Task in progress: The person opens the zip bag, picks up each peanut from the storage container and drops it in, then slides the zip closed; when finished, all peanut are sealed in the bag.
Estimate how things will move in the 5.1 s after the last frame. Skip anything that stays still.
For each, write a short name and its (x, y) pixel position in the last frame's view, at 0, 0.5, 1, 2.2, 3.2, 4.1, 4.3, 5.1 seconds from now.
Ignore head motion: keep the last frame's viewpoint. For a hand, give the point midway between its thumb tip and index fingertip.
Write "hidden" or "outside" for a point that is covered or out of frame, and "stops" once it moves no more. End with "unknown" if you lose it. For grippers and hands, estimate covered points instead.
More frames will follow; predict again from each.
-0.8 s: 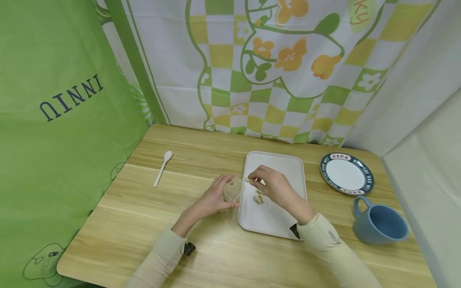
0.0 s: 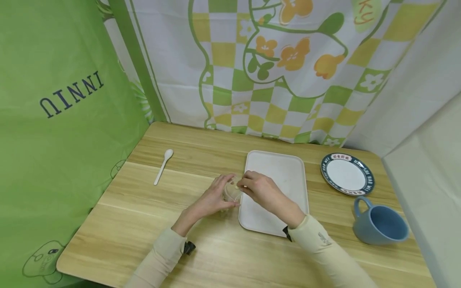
peanut in shell: (261, 192) (261, 192) (261, 192) (260, 192) (255, 180) (240, 185) hidden hidden
right hand: (243, 188) (243, 188) (266, 186) (264, 192) (260, 180) (244, 186) (241, 188) (256, 176)

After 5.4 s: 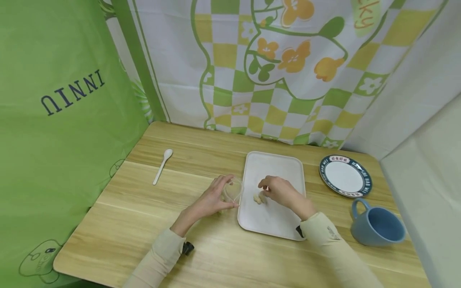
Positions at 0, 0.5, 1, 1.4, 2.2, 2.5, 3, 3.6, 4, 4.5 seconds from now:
peanut in shell: (261, 198) (261, 197) (260, 193) (255, 183) (239, 185) (237, 187) hidden hidden hidden hidden
right hand: (263, 189) (262, 195) (263, 191) (257, 180) (243, 186) (242, 188) (257, 184) (257, 196) (257, 194) (258, 189)

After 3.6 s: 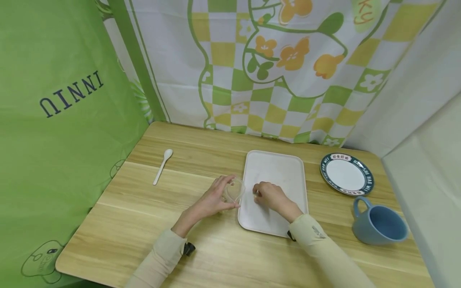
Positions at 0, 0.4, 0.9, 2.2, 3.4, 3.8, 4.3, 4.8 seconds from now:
peanut in shell: (256, 197) (257, 193) (257, 190) (239, 187) hidden hidden hidden hidden
left hand: (240, 191) (240, 191) (240, 190) (240, 190) (239, 189) (238, 187) (224, 175) (221, 177)
right hand: (257, 195) (258, 193) (258, 189) (242, 187) (243, 192) (241, 197) (244, 187) (248, 184)

